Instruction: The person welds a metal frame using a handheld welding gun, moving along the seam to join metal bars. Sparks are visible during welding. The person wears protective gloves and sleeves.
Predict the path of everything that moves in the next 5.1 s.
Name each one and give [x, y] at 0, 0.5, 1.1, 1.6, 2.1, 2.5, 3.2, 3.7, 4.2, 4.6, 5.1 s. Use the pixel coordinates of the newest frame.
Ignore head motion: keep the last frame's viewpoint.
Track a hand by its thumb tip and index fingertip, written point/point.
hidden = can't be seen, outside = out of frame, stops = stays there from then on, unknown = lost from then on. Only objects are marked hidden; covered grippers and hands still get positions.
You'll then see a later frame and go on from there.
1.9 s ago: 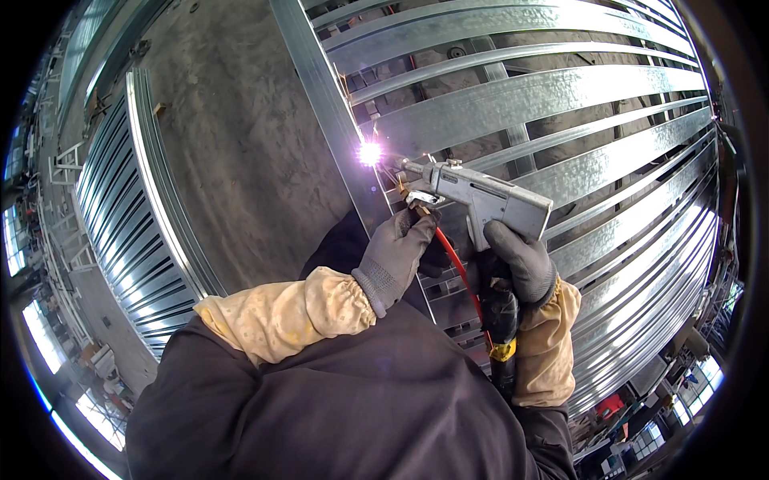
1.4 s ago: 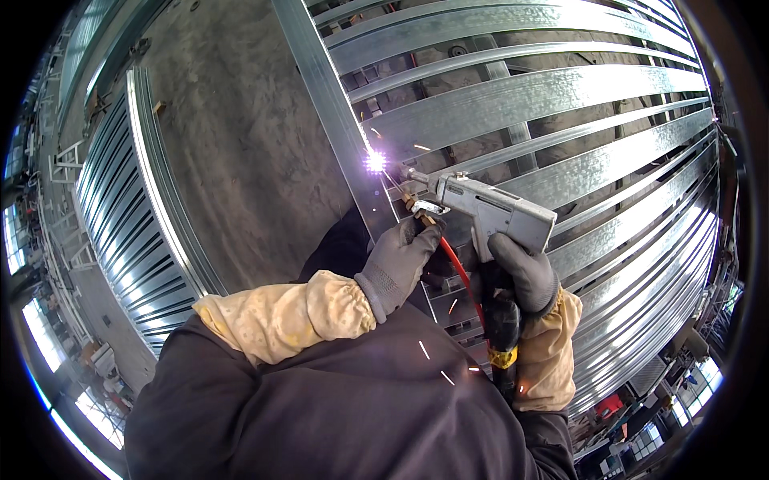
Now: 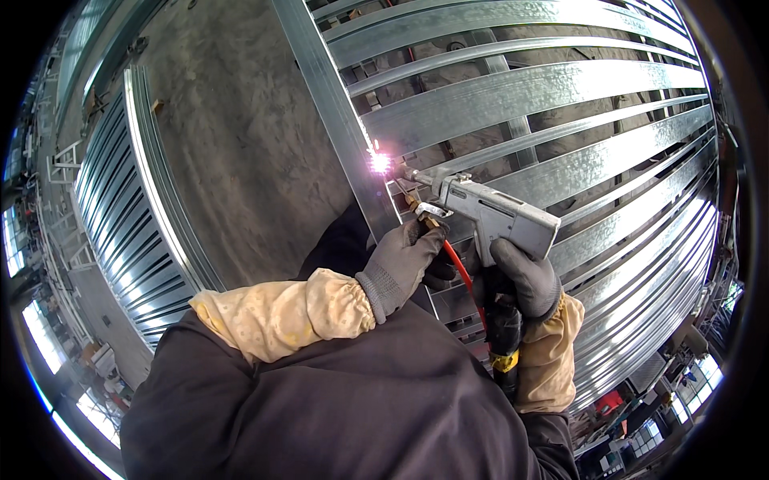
left hand: [440, 225]/[446, 231] [441, 232]/[446, 234] [443, 233]/[451, 235] [446, 229]/[453, 234] [454, 235]/[458, 241] [447, 235]/[454, 240] stops
right hand: [499, 240]/[480, 239] [497, 244]/[479, 240] [491, 249]/[476, 244] [489, 251]/[477, 247] [494, 263]/[485, 228] [488, 262]/[480, 231] [485, 260]/[473, 244] [484, 261]/[473, 247] [485, 260]/[475, 247] [486, 265]/[477, 244] [480, 261]/[470, 242]

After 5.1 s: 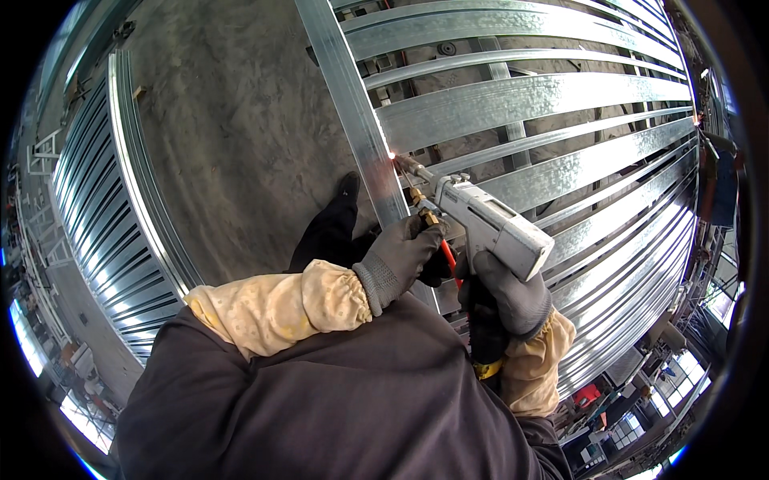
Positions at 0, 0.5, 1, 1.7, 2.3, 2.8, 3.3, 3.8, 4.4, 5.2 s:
silver handheld welding gun with red hose and black cable: [489, 224] [488, 222] [489, 222] [491, 224] [494, 226] [494, 227] [504, 233] [501, 258] [497, 226] [491, 220]
left hand: [437, 228]/[445, 237] [436, 228]/[443, 235] [435, 228]/[443, 234] [442, 228]/[450, 237] [445, 229]/[450, 240] [443, 231]/[446, 243] [450, 232]/[455, 243] [447, 254]/[446, 260] [446, 230]/[442, 238] [443, 230]/[441, 231]
right hand: [477, 260]/[466, 241] [478, 256]/[466, 243] [479, 258]/[467, 251] [483, 259]/[471, 248] [485, 261]/[472, 246] [485, 264]/[474, 245] [499, 271]/[488, 239] [504, 302]/[488, 270] [510, 246]/[487, 242] [509, 241]/[482, 233]

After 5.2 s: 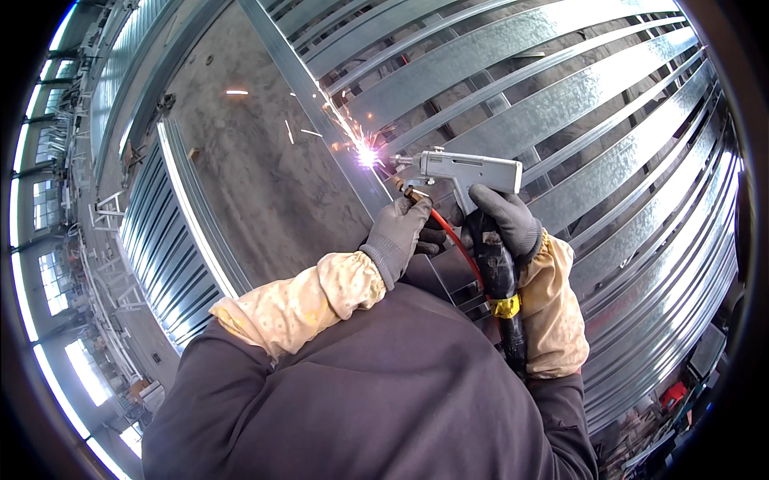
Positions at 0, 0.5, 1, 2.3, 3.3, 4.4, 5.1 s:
silver handheld welding gun with red hose and black cable: [469, 175] [470, 179] [471, 185] [443, 169] stops
left hand: [427, 199]/[431, 203] [427, 203]/[432, 207] [429, 208]/[432, 214] [408, 193]/[418, 195] [412, 195]/[420, 202] stops
right hand: [479, 184]/[460, 189] [479, 192]/[460, 195] [481, 196]/[462, 206] [424, 193]/[420, 187] [421, 195]/[419, 193] [418, 193]/[418, 198] [414, 195]/[417, 196]

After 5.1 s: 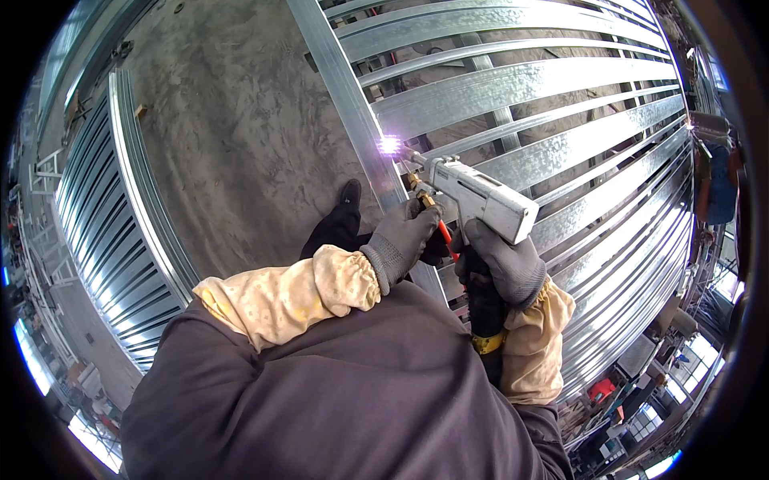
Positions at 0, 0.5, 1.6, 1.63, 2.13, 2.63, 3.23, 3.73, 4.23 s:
silver handheld welding gun with red hose and black cable: [479, 199] [479, 199] [479, 199] [479, 200] [486, 222] [450, 246] [432, 244] stops
left hand: [434, 211]/[443, 215] [433, 209]/[438, 216] [433, 209]/[440, 216] [433, 209]/[439, 216] [441, 225]/[439, 239] [400, 221]/[390, 243] [385, 220]/[375, 240] stops
right hand: [472, 225]/[461, 221] [470, 227]/[458, 227] [473, 228]/[459, 215] [474, 228]/[460, 213] [483, 248]/[470, 227] [446, 256]/[435, 241] [421, 247]/[406, 244] stops

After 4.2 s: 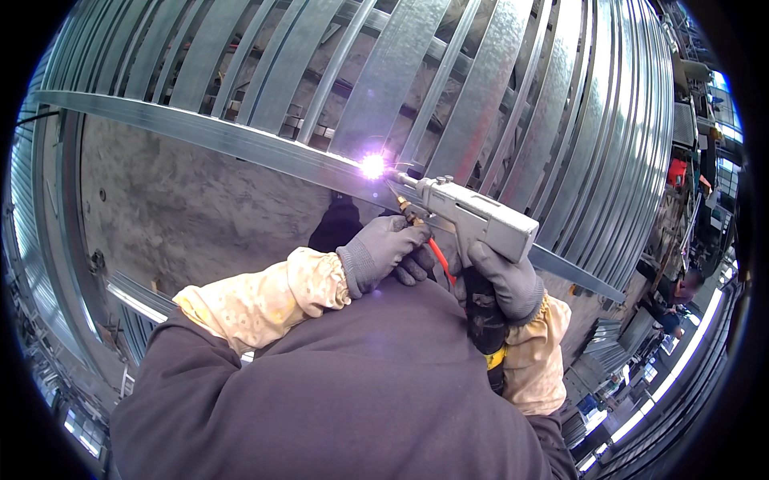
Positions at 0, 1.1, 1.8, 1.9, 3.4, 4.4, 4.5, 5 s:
silver handheld welding gun with red hose and black cable: [477, 220] [648, 243] [687, 380] [680, 392] [725, 235] [562, 183] [557, 181] [553, 182]
left hand: [425, 226]/[429, 243] [492, 234]/[496, 231] [542, 252]/[538, 243] [543, 251]/[540, 242] [653, 287]/[653, 256] [591, 241]/[586, 221] [590, 244]/[584, 218] [590, 247]/[582, 215]
right hand: [476, 240]/[460, 248] [646, 269]/[629, 247] [680, 377]/[678, 364] [674, 395]/[673, 384] [724, 241]/[708, 241] [577, 198]/[563, 205] [573, 197]/[559, 204] [572, 203]/[553, 207]

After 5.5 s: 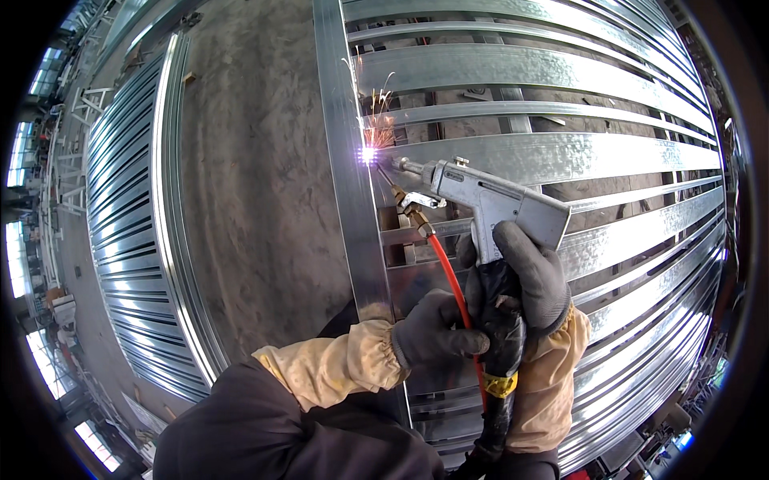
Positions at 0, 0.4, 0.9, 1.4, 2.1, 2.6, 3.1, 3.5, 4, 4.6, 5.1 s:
silver handheld welding gun with red hose and black cable: [499, 206] [498, 209] [498, 215] [498, 219] [501, 228] [501, 233] [501, 237] [501, 239] [501, 245] [503, 254] [507, 281]
left hand: [477, 349]/[498, 321] [481, 344]/[492, 327] [482, 350]/[495, 333] [483, 353]/[496, 338] [484, 361]/[493, 345] [480, 367]/[504, 338] [481, 367]/[501, 342] [482, 370]/[499, 349] [479, 374]/[498, 352] [480, 380]/[499, 356] [484, 398]/[501, 378]
right hand: [502, 229]/[478, 234] [502, 231]/[477, 245] [505, 233]/[477, 249] [505, 241]/[478, 258] [507, 251]/[480, 261] [511, 253]/[481, 272] [511, 259]/[482, 277] [508, 262]/[482, 276] [507, 269]/[482, 280] [510, 279]/[484, 291] [516, 302]/[489, 304]

